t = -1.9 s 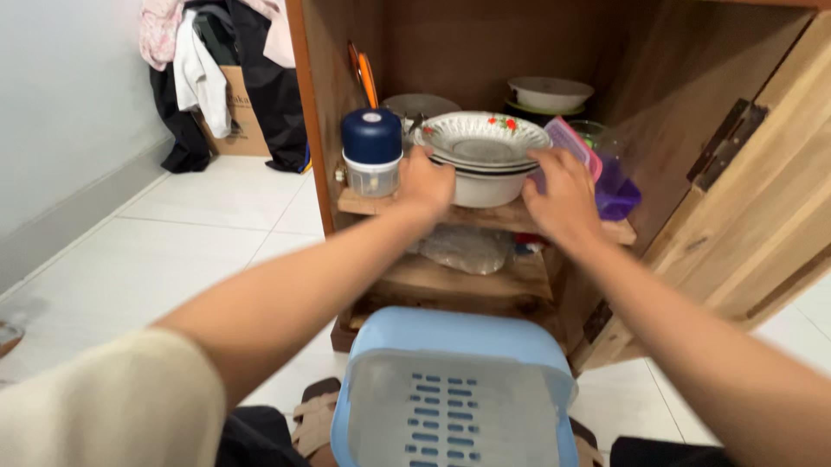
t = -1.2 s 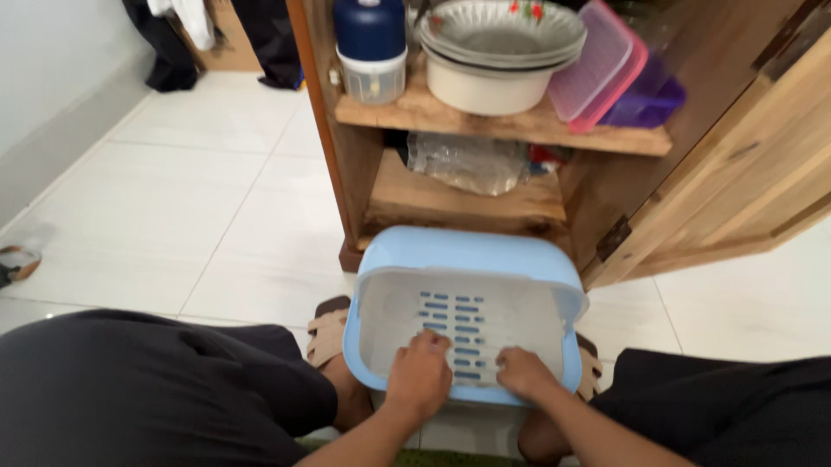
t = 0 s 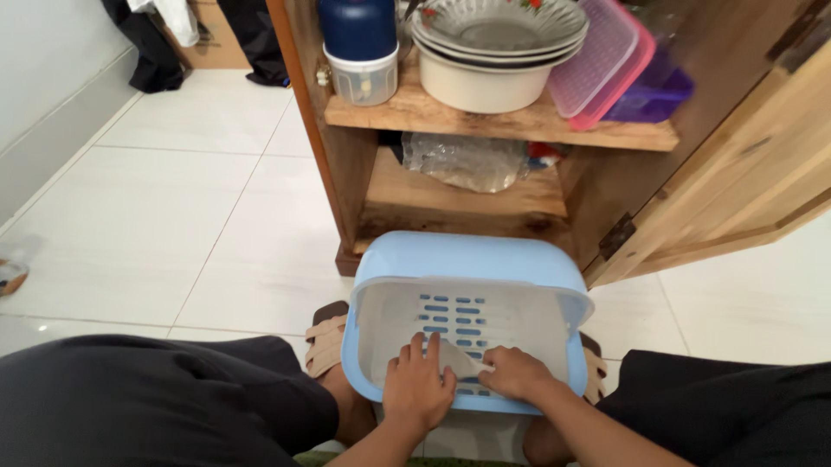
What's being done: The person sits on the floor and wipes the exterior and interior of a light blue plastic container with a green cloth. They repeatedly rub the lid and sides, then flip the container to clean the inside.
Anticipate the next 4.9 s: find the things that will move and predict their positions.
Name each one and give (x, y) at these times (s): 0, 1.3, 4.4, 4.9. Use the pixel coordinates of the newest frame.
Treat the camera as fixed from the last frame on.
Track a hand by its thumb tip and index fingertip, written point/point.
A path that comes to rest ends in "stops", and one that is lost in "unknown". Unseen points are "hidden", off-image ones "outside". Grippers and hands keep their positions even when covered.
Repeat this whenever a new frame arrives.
white rice paddle: (461, 362) (565, 252) hidden hidden
left hand: (448, 369)/(432, 334) (468, 285)/(468, 289) outside (494, 220)/(497, 174)
right hand: (481, 374)/(487, 370) (659, 218)/(644, 243) unknown

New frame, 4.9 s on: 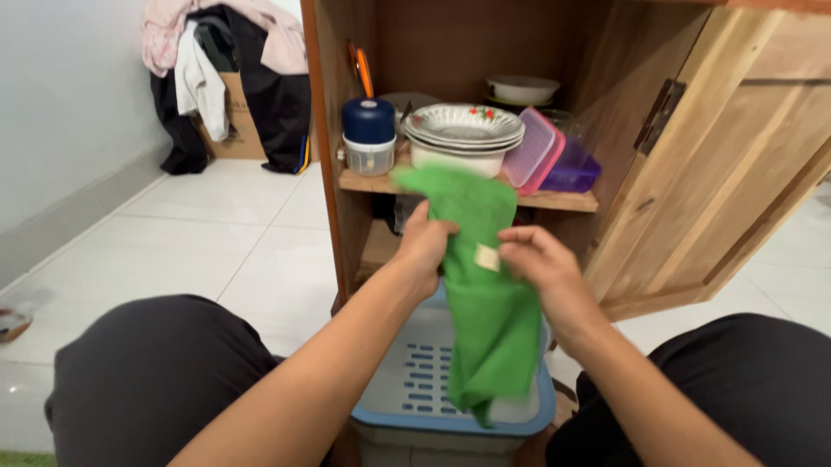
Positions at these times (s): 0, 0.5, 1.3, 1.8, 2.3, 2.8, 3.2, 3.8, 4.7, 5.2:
green cloth: (483, 279) (457, 321) (500, 310) (432, 278) (446, 292) (426, 282) (436, 291) (442, 278) (458, 305) (458, 299)
left hand: (458, 224)/(460, 199) (455, 289)/(471, 263) (390, 251)/(401, 274) (393, 216)/(422, 224) (388, 227)/(425, 221) (342, 198)/(365, 199) (316, 214)/(324, 218) (304, 200)/(309, 206) (333, 291)/(323, 314) (329, 279)/(321, 269)
right hand: (502, 253)/(499, 239) (470, 308)/(488, 299) (597, 268)/(577, 273) (504, 325)/(510, 347) (496, 307)/(461, 318) (543, 288)/(525, 275) (574, 270)/(576, 254) (580, 237)/(582, 241) (583, 289)/(573, 288) (573, 296)/(574, 289)

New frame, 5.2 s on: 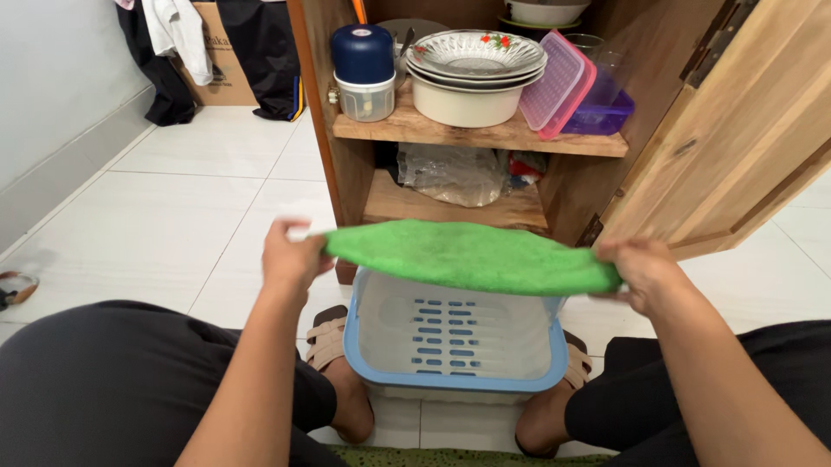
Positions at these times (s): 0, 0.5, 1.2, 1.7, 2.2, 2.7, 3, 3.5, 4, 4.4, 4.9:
light blue plastic container with clear hinged lid: (454, 327) (454, 327) (454, 327) (454, 327) (460, 323) (462, 319) (457, 316) (462, 302) (457, 291) (455, 299) (444, 301)
green cloth: (467, 257) (473, 237) (463, 175) (500, 194) (606, 200) (593, 213) (589, 205) (492, 250) (540, 280) (469, 322) (467, 307)
left hand: (322, 237)/(312, 226) (479, 167)/(486, 146) (457, 97)/(459, 96) (433, 100)/(430, 107) (467, 270)/(468, 256) (463, 393)/(474, 377) (477, 372)/(471, 369) (422, 245)/(413, 233) (439, 241)/(428, 230) (441, 260)/(447, 231) (440, 236)/(432, 235)
right hand: (597, 251)/(598, 243) (493, 178)/(490, 138) (480, 205)/(499, 187) (541, 187)/(555, 158) (633, 169)/(632, 157) (622, 180)/(620, 168) (596, 181)/(595, 163) (436, 270)/(442, 229) (524, 258)/(551, 243) (432, 357)/(432, 322) (414, 334)/(429, 278)

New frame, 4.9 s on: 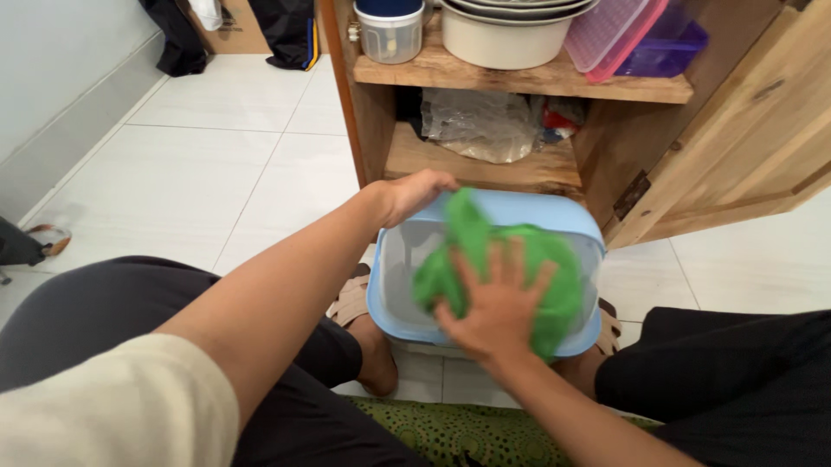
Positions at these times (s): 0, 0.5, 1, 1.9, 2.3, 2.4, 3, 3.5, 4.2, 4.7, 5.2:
green cloth: (500, 275) (429, 289) (567, 275) (577, 291) (580, 267) (587, 270) (482, 259) (510, 279) (463, 336) (444, 330) (503, 313)
left hand: (471, 195)/(461, 194) (459, 244)/(447, 194) (471, 243)/(464, 186) unknown
right hand: (440, 302)/(459, 243) (338, 323)/(325, 289) (527, 264)/(556, 228) (565, 266)/(605, 256) (557, 235)/(597, 225) (571, 237)/(610, 232) (438, 269)/(454, 228) (457, 291)/(474, 244) (445, 372)/(429, 358) (435, 370)/(425, 359) (501, 351)/(476, 342)

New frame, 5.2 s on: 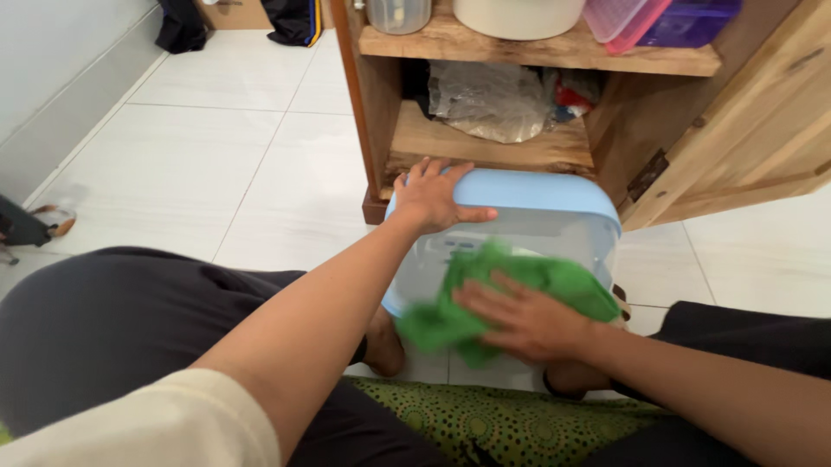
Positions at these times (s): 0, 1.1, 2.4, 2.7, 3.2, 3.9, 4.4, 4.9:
light blue plastic container with clear hinged lid: (503, 253) (493, 256) (479, 210) (472, 221) (479, 224) (504, 239) (507, 245) (498, 242)
green cloth: (506, 298) (557, 191) (488, 165) (413, 174) (540, 177) (498, 185) (615, 220) (598, 274)
left hand: (494, 222)/(468, 166) (457, 205)/(433, 171) (443, 186)/(426, 148) (434, 182)/(402, 144) (438, 187)/(420, 157) (452, 189)/(429, 154) (495, 223)/(494, 183) (489, 220)/(487, 181)
right hand: (504, 336)/(479, 327) (537, 160)/(542, 170) (449, 163)/(445, 149) (360, 189)/(365, 192) (513, 164)/(511, 181) (451, 195)/(451, 163) (617, 180)/(592, 192) (620, 257)/(628, 254)

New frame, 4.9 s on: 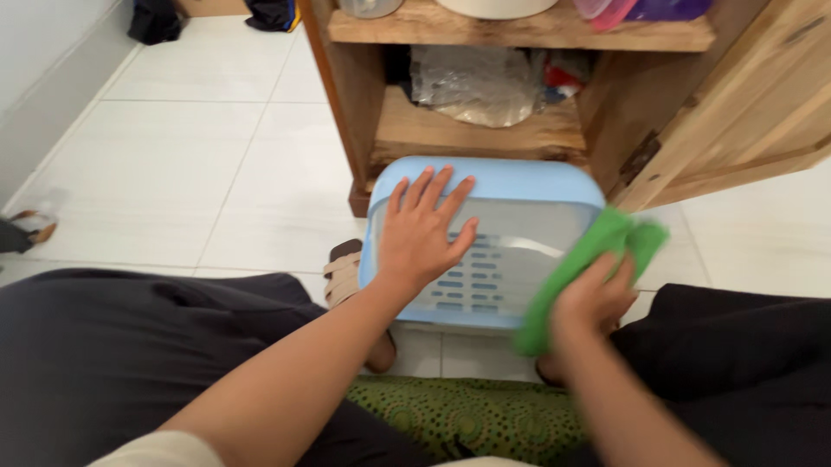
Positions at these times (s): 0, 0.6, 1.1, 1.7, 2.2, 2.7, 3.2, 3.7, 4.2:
green cloth: (587, 272) (582, 261) (421, 306) (502, 285) (584, 212) (518, 187) (568, 213) (501, 191) (557, 205)
left hand: (470, 221)/(467, 180) (467, 219)/(466, 182) (444, 195)/(446, 174) (449, 206)/(447, 176) (447, 203)/(443, 172) (449, 207)/(432, 165) (453, 204)/(435, 164) (422, 200)/(399, 165) (443, 207)/(422, 170)
right hand: (609, 255)/(618, 251) (529, 261)/(574, 231) (405, 359)/(384, 337) (503, 331)/(495, 314) (559, 206)/(581, 176) (465, 172)/(496, 137) (528, 180)/(552, 158) (436, 162)/(454, 160) (501, 171)/(511, 162)

